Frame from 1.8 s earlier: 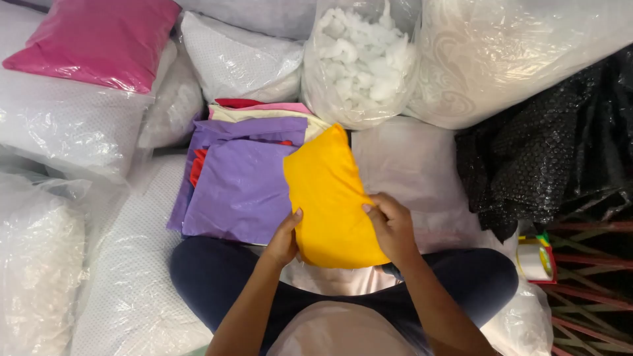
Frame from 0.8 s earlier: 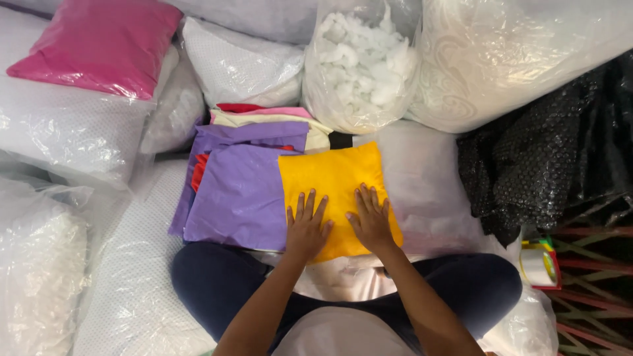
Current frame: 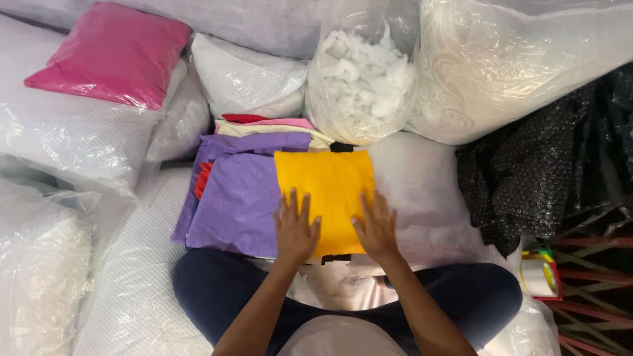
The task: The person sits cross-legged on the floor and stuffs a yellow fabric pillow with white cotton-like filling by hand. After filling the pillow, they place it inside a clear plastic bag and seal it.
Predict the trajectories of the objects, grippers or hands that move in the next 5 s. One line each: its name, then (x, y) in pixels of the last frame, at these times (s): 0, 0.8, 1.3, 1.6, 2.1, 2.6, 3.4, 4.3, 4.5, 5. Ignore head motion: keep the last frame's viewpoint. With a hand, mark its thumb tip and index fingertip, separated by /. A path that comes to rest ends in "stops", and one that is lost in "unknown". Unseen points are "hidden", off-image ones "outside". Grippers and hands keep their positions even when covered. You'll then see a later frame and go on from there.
yellow fabric pillow: (326, 201) (327, 199) (335, 198) (337, 208) (343, 205) (342, 203) (328, 209) (352, 208) (352, 209) (357, 213)
left hand: (320, 217)/(308, 193) (317, 240)/(330, 217) (281, 195)/(296, 188) (295, 196)/(292, 179) (300, 225)/(292, 220) (319, 210)/(318, 211) (344, 216)/(344, 209) (281, 192)/(286, 191) (281, 203)/(283, 202) (314, 192)/(329, 196)
right hand: (353, 218)/(362, 192) (370, 213)/(370, 196) (387, 200)/(408, 171) (380, 197)/(406, 176) (356, 217)/(363, 195) (325, 245)/(335, 218) (368, 221)/(368, 213) (422, 194)/(425, 190) (423, 193)/(425, 187) (415, 199)/(395, 204)

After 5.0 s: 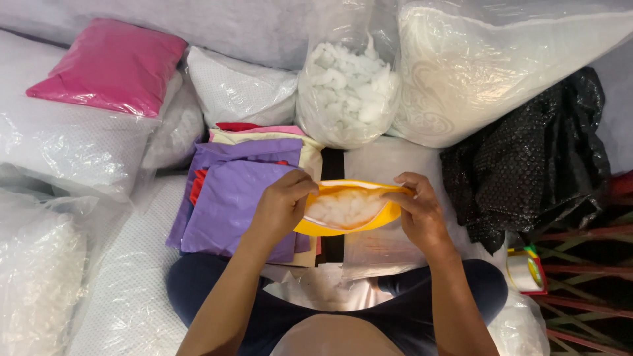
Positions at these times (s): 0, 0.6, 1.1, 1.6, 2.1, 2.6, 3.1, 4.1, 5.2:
yellow fabric pillow: (349, 208) (350, 187) (336, 168) (337, 164) (334, 163) (323, 165) (325, 173) (327, 175) (332, 175)
handful of white filling: hidden hidden hidden hidden (360, 62) (333, 140) (316, 160) hidden hidden
left hand: (308, 188)/(322, 192) (316, 179)/(326, 162) (305, 153)/(317, 146) (306, 150)/(318, 141) (302, 149)/(315, 140) (296, 141)/(313, 135) (300, 163)/(311, 142) (295, 173)/(309, 144) (295, 181)/(310, 140)
right hand: (403, 193)/(384, 198) (393, 117)/(386, 109) (346, 105)/(338, 99) (350, 112)/(339, 108) (363, 67)/(363, 55) (347, 137)/(337, 118) (342, 167)/(325, 153) (306, 194)/(299, 174) (297, 190)/(304, 192)

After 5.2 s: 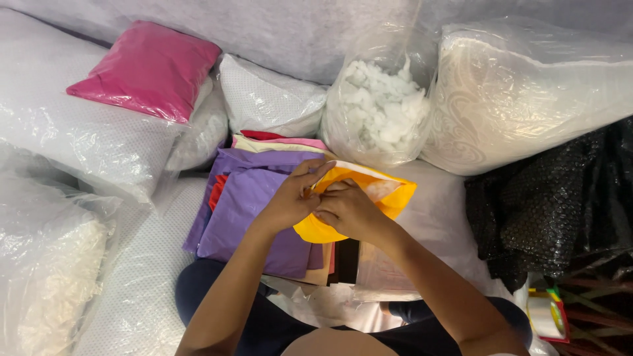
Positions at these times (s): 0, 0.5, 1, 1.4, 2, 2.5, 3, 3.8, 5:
yellow fabric pillow: (353, 201) (346, 203) (344, 201) (345, 200) (347, 196) (346, 188) (342, 177) (338, 190) (337, 197)
handful of white filling: hidden hidden hidden hidden hidden hidden (371, 70) (345, 166) hidden
left hand: (315, 203)/(335, 164) (306, 199)/(328, 170) (317, 205)/(305, 199) (324, 207)/(309, 192) (343, 203)/(348, 188) (333, 196)/(339, 191) (339, 191)/(342, 188) (340, 194)/(336, 185) (360, 201)/(356, 180)
right hand: (316, 212)/(322, 214) (349, 213)/(344, 193) (353, 201)/(359, 200) (364, 204)/(360, 189) (371, 185)/(371, 186) (380, 104)/(381, 91) (379, 72)/(379, 67) (371, 169)/(358, 160) (378, 191)/(372, 179)

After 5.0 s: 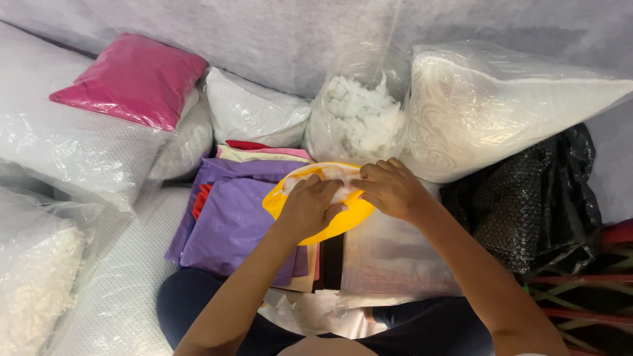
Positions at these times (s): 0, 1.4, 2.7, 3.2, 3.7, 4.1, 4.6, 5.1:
yellow fabric pillow: (323, 202) (326, 205) (327, 202) (327, 208) (332, 207) (334, 208) (338, 209) (333, 211)
left hand: (345, 205)/(341, 186) (324, 206)/(319, 200) (330, 206)/(343, 197) (334, 209)/(327, 198) (323, 207)/(324, 186) (319, 209)/(320, 205) (326, 219)/(323, 198) (314, 220)/(309, 200)
right hand: (361, 196)/(356, 185) (359, 197)/(358, 194) (363, 198)/(360, 193) (356, 189)/(356, 191) (365, 208)/(360, 195) (360, 210)/(359, 192) (339, 217)/(330, 200) (336, 217)/(330, 201)

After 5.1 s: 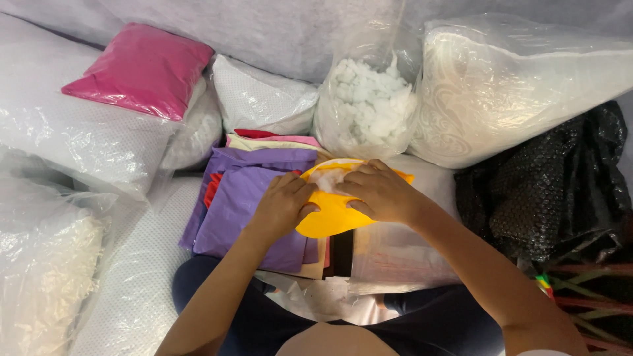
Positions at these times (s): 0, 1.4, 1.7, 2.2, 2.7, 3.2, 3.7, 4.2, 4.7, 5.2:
yellow fabric pillow: (341, 199) (342, 196) (342, 201) (337, 209) (338, 202) (343, 201) (345, 191) (340, 181) (345, 178) (340, 181)
left hand: (322, 208)/(317, 189) (326, 208)/(330, 187) (325, 213)/(323, 191) (323, 209)/(331, 205) (334, 213)/(340, 198) (336, 211)/(343, 195) (335, 201)/(335, 190) (328, 201)/(329, 189) (330, 192)/(334, 181) (316, 192)/(323, 188)
right hand: (344, 206)/(338, 189) (375, 196)/(372, 196) (367, 212)/(361, 190) (369, 212)/(370, 207) (370, 211)/(364, 197) (383, 189)/(375, 181) (368, 92)/(368, 77) (355, 74)/(344, 66) (363, 76)/(364, 64) (364, 86)/(368, 81)

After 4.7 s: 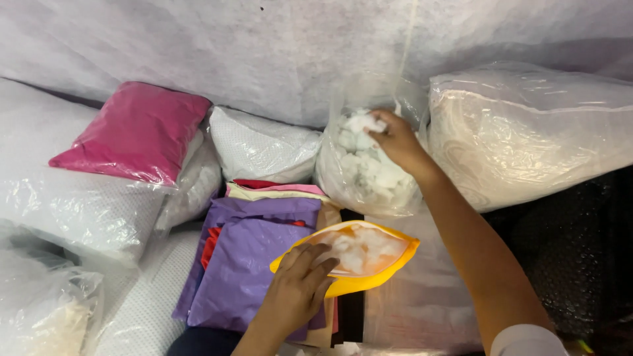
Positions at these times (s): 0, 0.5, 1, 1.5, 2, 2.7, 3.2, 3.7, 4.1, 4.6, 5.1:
yellow fabric pillow: (349, 258) (344, 261) (343, 270) (338, 277) (333, 274) (335, 276) (337, 275) (335, 269) (335, 278) (330, 284) (330, 283)
handful of white filling: (369, 124) (371, 130) (409, 127) (343, 257) (345, 257) (351, 263) (351, 258) (353, 251) (355, 261) (351, 270) (340, 271)
left hand: (333, 276)/(337, 262) (317, 274)/(325, 269) (326, 280)/(329, 278) (329, 283)/(319, 247) (341, 270)/(328, 251) (327, 272)/(337, 261) (333, 278)/(338, 265) (333, 275)/(336, 269) (345, 275)/(338, 255) (333, 269)/(331, 265) (328, 268)/(330, 250)
right hand: (366, 130)/(365, 117) (367, 139)/(371, 134) (403, 130)/(409, 124) (378, 257)/(355, 243) (375, 256)/(355, 241) (372, 253)/(359, 248) (382, 261)/(360, 251) (381, 253)/(367, 251) (376, 258)/(367, 255) (359, 285)/(354, 262) (357, 303)/(348, 271)

